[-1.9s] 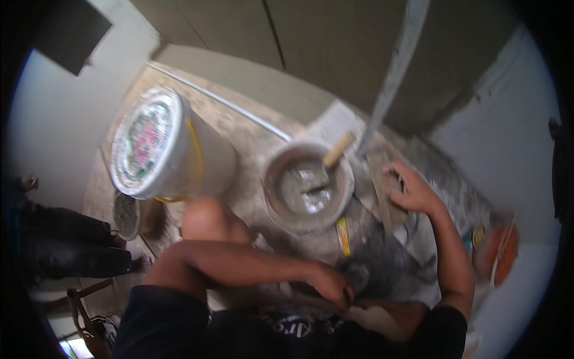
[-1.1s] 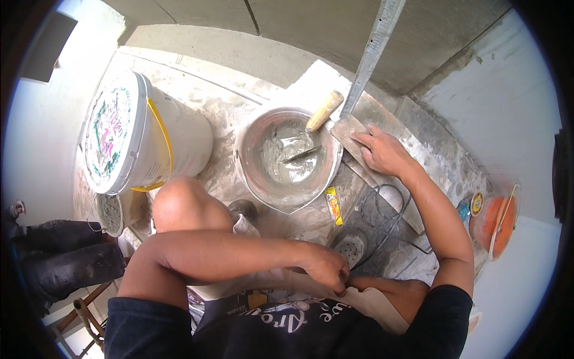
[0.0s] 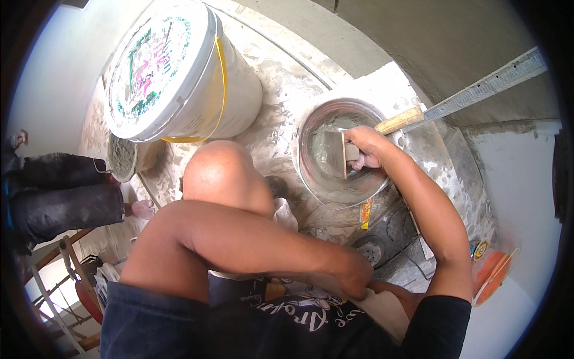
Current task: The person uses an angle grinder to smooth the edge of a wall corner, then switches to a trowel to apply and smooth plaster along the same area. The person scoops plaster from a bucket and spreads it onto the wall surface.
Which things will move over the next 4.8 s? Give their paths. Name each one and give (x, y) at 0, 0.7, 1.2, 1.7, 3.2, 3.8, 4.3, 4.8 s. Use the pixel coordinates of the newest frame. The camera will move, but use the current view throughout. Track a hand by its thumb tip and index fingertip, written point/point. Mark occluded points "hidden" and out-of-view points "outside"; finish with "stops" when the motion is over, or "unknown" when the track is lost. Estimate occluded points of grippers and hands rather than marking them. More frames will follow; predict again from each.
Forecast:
rectangular wooden plastering float: (339, 154) (354, 159) (489, 171) (492, 149) (493, 153) (496, 151) (501, 146) (505, 145)
left hand: (365, 292)/(349, 285) (362, 288)/(348, 282) (356, 297)/(352, 285) (356, 293)/(350, 282) (355, 290)/(348, 278) (347, 289)/(342, 271) (347, 287)/(340, 268) (346, 285)/(339, 265)
right hand: (340, 140)/(338, 145) (359, 145)/(355, 148) (482, 176)/(491, 159) (483, 155)/(491, 143) (487, 154)/(494, 142) (489, 156)/(496, 143) (491, 151)/(500, 140) (494, 150)/(503, 138)

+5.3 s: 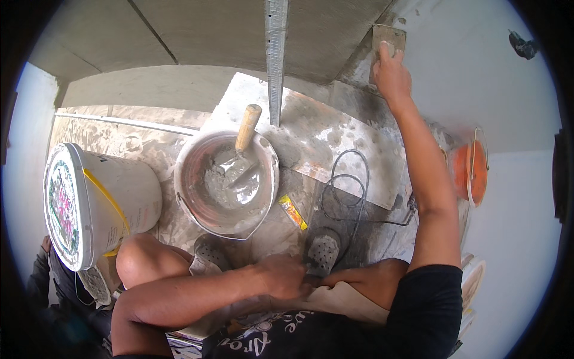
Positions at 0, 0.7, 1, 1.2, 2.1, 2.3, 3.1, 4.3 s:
rectangular wooden plastering float: (387, 53) (379, 75) (376, 70) (378, 85) (372, 85) (368, 77) (370, 84) (375, 88)
left hand: (308, 289)/(294, 277) (307, 286)/(293, 274) (305, 284)/(292, 272) (305, 282)/(293, 272) (307, 279)/(291, 272) stops
right hand: (383, 66)/(385, 48) (373, 85)/(372, 69) (372, 82)/(370, 65) (375, 95)/(371, 79) (372, 96)/(367, 81) (368, 89)/(362, 75) (371, 96)/(366, 83) (375, 97)/(371, 88)

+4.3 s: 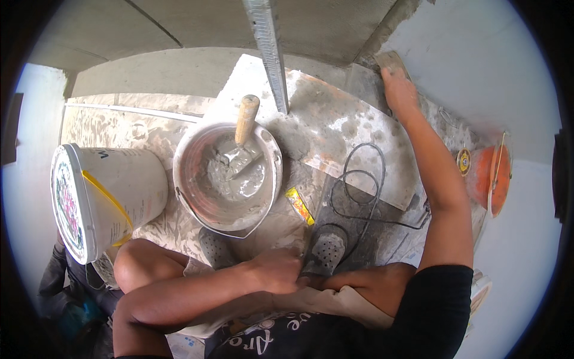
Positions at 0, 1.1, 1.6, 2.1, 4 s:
rectangular wooden plastering float: (393, 72) (255, 171) (166, 174) (295, 112) (301, 160)
orange plastic bucket: (489, 177) (489, 177) (489, 177) (489, 177) (489, 209)
left hand: (305, 281)/(290, 271) (288, 287)/(288, 270) (287, 243)/(284, 207) (255, 209)/(273, 144) (265, 193)/(267, 161)
right hand: (393, 83)/(388, 72) (250, 158)/(245, 162) (184, 175)/(170, 158) (320, 179)/(307, 102) unknown

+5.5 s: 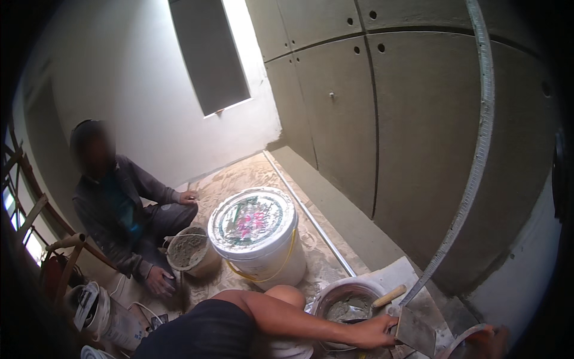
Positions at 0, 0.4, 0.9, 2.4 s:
rectangular wooden plastering float: (415, 331) (410, 331) (405, 333) (468, 349)
left hand: (396, 342)/(407, 332) (383, 342)/(391, 334) (383, 340)/(392, 333) (458, 350)/(469, 339)
right hand: (490, 333)/(494, 333) (475, 350)/(480, 342) (478, 351)/(485, 343) (491, 347)/(492, 347)

